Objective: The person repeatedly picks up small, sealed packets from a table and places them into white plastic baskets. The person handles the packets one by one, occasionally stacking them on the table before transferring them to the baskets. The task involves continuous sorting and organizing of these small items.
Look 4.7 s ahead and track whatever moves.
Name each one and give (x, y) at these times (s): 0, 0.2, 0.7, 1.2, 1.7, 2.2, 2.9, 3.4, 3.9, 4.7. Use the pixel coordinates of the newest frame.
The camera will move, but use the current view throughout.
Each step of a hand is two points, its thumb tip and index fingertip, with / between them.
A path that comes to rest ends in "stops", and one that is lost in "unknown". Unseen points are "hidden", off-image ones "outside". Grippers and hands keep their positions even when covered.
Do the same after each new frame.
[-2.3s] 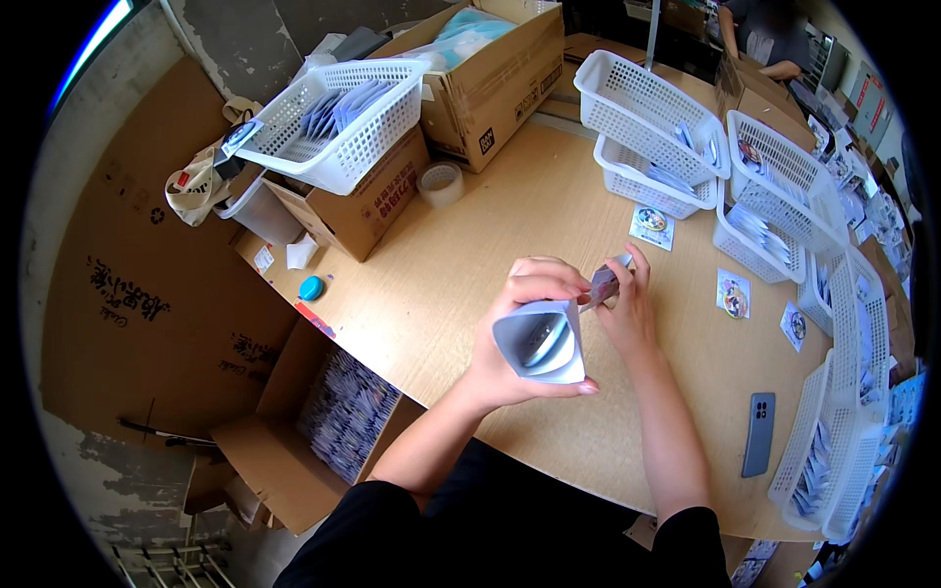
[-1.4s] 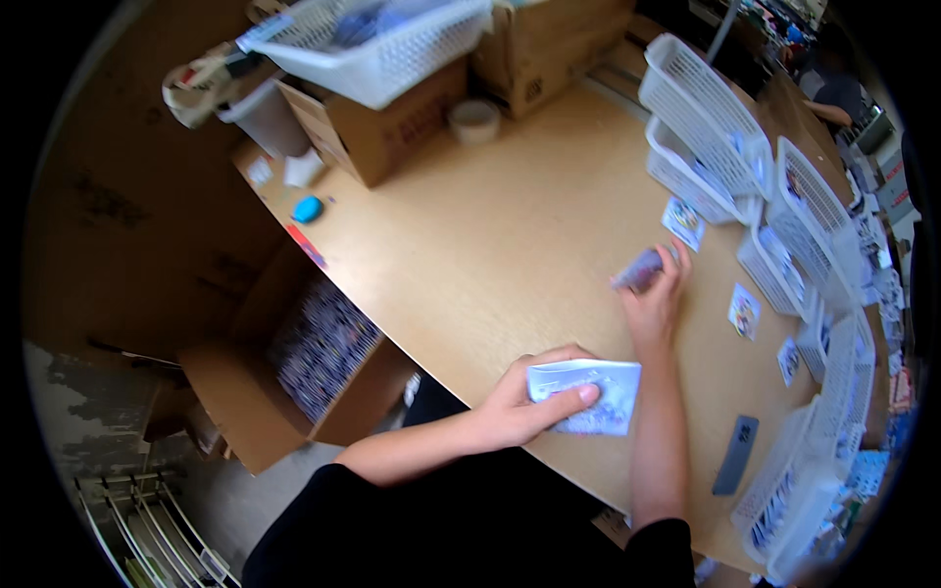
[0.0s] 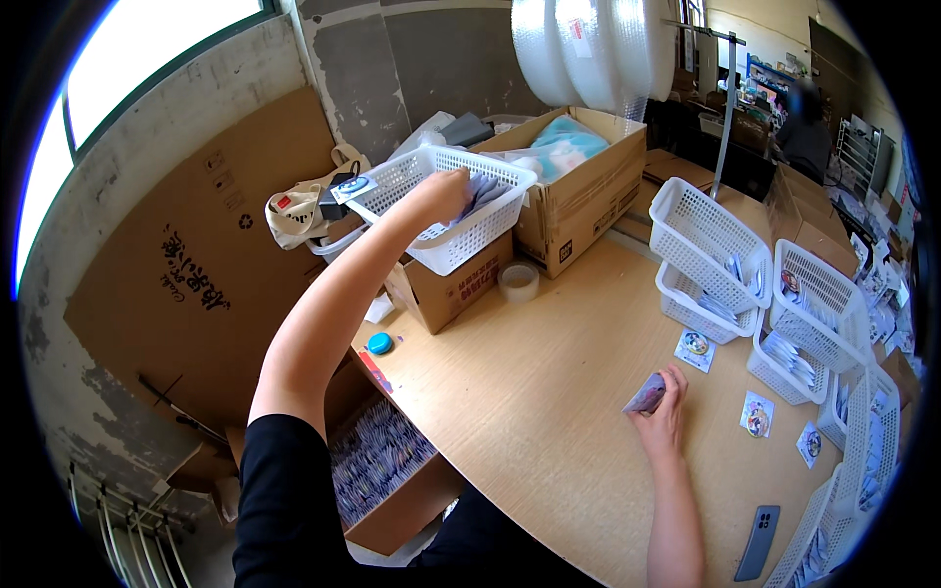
lavender packet with green badge: (645, 394) (646, 394) (643, 394) (640, 400) (617, 405) (630, 424) (678, 394) (750, 239) (744, 269) (741, 266)
left hand: (471, 195)/(466, 187) (471, 206)/(476, 197) (456, 198)/(487, 187) (549, 228)/(555, 189) (620, 460)/(649, 384) (647, 460)/(650, 400) (647, 434)/(659, 422) (647, 419)/(656, 415) stops
right hand: (631, 410)/(664, 371) (629, 410)/(662, 371) (628, 411)/(660, 372) (626, 407)/(653, 380) (632, 416)/(641, 398) (667, 412)/(708, 364) (697, 404)/(707, 401) (757, 249)/(758, 235) (742, 254)/(748, 248) (739, 271)/(749, 267)

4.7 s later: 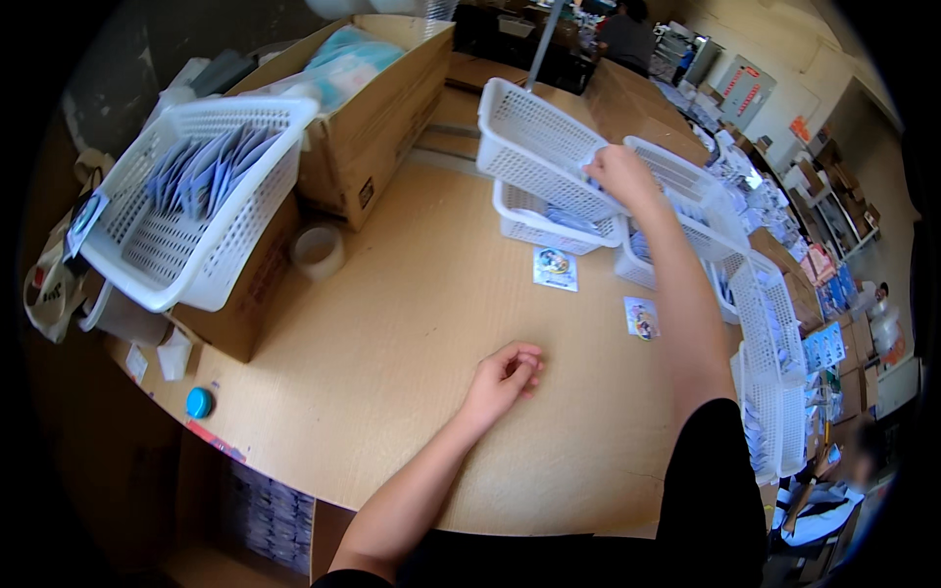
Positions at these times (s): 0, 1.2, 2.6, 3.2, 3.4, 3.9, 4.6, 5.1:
stack of lavender packets: hidden hidden (249, 466) (212, 474) (220, 501) (267, 548) (361, 325) (377, 340)
stack of white-backed packets: hidden hidden (245, 444) (216, 453) (222, 473) (278, 518) (515, 383) (508, 381)
left hand: (532, 362)/(541, 354) (251, 496)/(239, 493) (259, 457)/(245, 454) (224, 474)/(210, 471) (231, 512)/(213, 506) (281, 566)/(244, 539) (408, 337)/(393, 309) (447, 324)/(416, 284)
right hand: (590, 176)/(600, 170) (302, 537)/(287, 522) (260, 446)/(250, 431) (237, 462)/(221, 448) (244, 488)/(230, 466) (310, 533)/(294, 509) (493, 369)/(510, 320) (513, 346)/(528, 300)

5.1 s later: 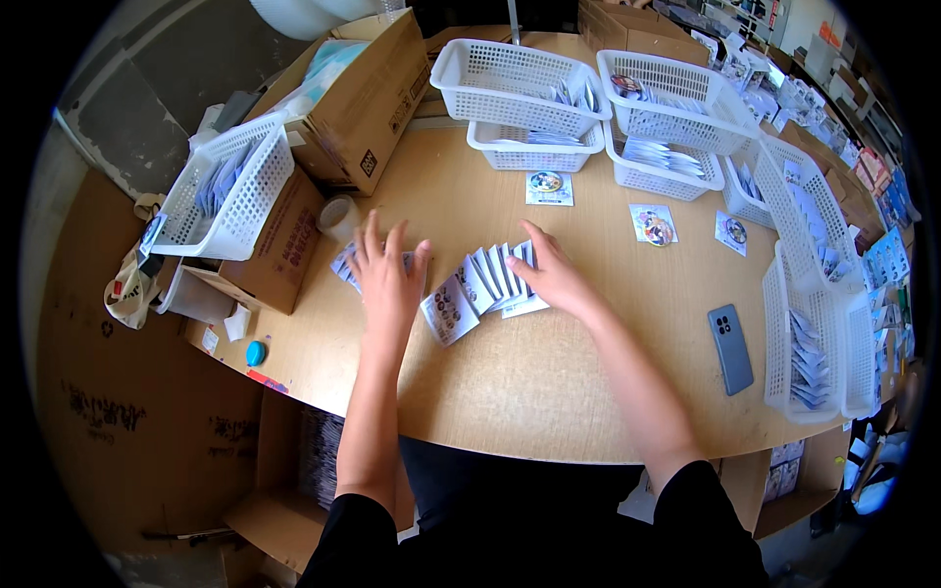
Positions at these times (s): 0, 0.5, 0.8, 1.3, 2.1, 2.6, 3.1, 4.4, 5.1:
lavender badge packet: hidden (567, 276) (540, 288) (495, 267) (521, 333) (733, 73) (716, 95) hidden hidden
left hand: (434, 247)/(404, 219) (544, 325)/(549, 242) (554, 318)/(540, 249) (553, 322)/(538, 251) (540, 381)/(576, 309) (567, 358)/(593, 309) (519, 310)/(503, 238) (527, 288)/(468, 252) (539, 305)/(460, 263)
right hand: (510, 263)/(523, 220) (583, 254)/(571, 202) (554, 260)/(554, 204) (561, 293)/(519, 269) (559, 330)/(530, 305) (727, 78)/(727, 72) (713, 87)/(716, 86) (515, 297)/(524, 288) (502, 312)/(513, 269)

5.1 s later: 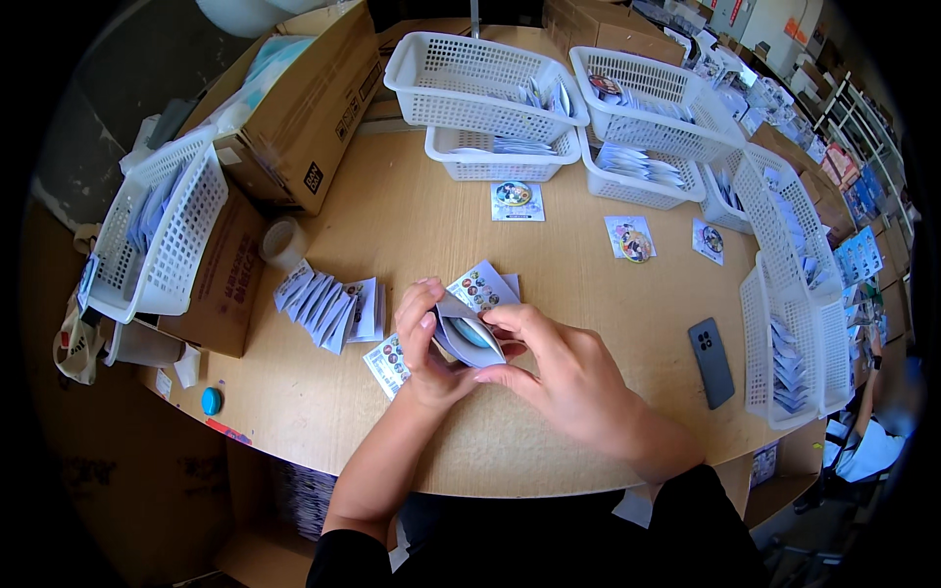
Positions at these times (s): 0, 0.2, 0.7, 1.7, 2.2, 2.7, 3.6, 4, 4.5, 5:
lavender packet with blue badge: (469, 332) (452, 339) (449, 341) (467, 143) (438, 156) hidden hidden hidden hidden hidden
lavender packet with red badge: hidden hidden hidden (472, 313) (446, 308) (449, 306) (802, 367) (782, 329) (771, 329) (777, 345)
left hand: (519, 348)/(431, 319) (515, 359)/(410, 325) (507, 337)/(413, 323) (516, 318)/(447, 270) (502, 306)/(406, 272) (467, 306)/(421, 291) (504, 327)/(496, 292) (490, 318)/(479, 284) (498, 324)/(483, 285) (508, 327)/(486, 281)
right hand: (483, 371)/(495, 323) (483, 376)/(494, 333) (468, 380)/(462, 322) (475, 143)/(469, 141) (444, 197)/(446, 181) (451, 339)/(451, 306) (801, 377)/(808, 361) (797, 340)/(789, 321) (766, 339)/(769, 315) (771, 357)/(775, 324)

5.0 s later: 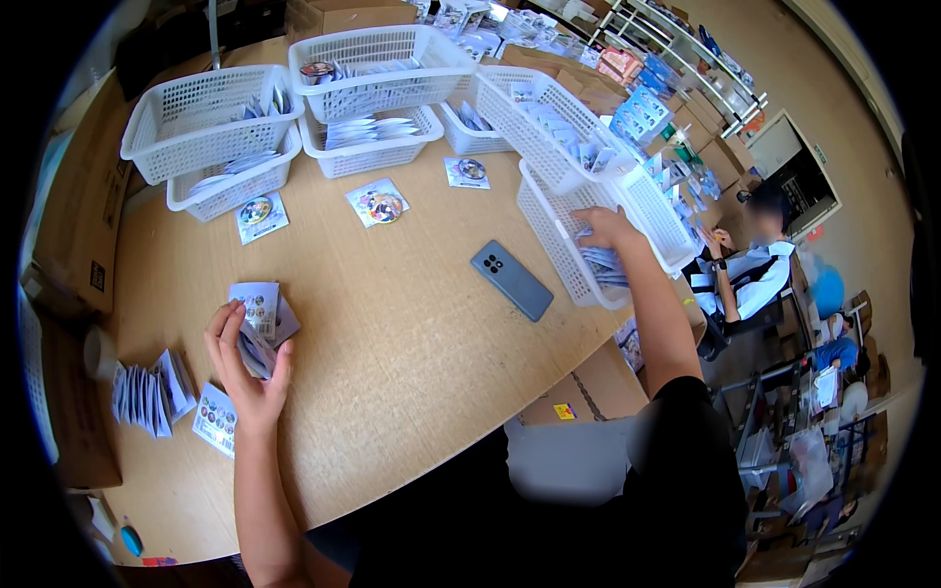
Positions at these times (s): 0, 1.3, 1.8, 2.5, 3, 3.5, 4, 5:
lavender packet with turquoise badge: (254, 351) (286, 357) (298, 369) (264, 328) hidden hidden hidden hidden
lavender packet with purple badge: hidden (341, 341) (359, 339) (378, 302) (364, 306) (365, 308) (452, 261) (630, 145)
left hand: (283, 341)/(240, 307) (345, 403)/(286, 307) (356, 387)/(290, 326) (305, 337)/(248, 294) unknown
right hand: (587, 248)/(577, 218) (343, 388)/(308, 303) (364, 369)/(334, 301) (365, 363)/(361, 262) (367, 350)/(354, 260) (370, 311)/(362, 270) (450, 264)/(459, 251) (638, 143)/(631, 137)

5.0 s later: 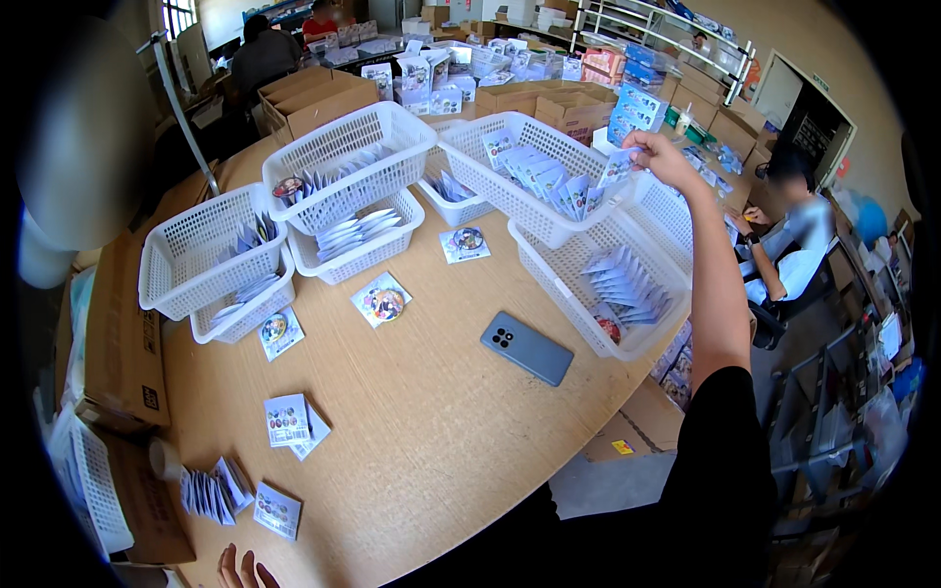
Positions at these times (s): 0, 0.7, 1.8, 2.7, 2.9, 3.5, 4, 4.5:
lavender packet with purple badge: (620, 163) (596, 145) hidden hidden hidden hidden hidden hidden
lavender packet with yellow badge: (276, 510) (276, 510) (262, 486) (242, 460) (231, 440) (357, 194) (375, 207) hidden
lavender packet with lime badge: (287, 419) (287, 419) (300, 425) (299, 460) (294, 462) hidden hidden hidden
left hand: (246, 561)/(238, 547) (313, 547)/(262, 521) (298, 485)/(246, 457) (267, 456)/(222, 443) (252, 432)/(217, 426) (363, 207)/(350, 196) (361, 215)/(368, 205) (372, 227)/(368, 219)
right hand: (627, 157)/(619, 153) (613, 153)/(595, 143) (316, 437)/(313, 409) (318, 459)/(304, 450) (313, 462)/(300, 450) (309, 460)/(294, 440) (303, 442)/(285, 433) (306, 456)/(290, 433)

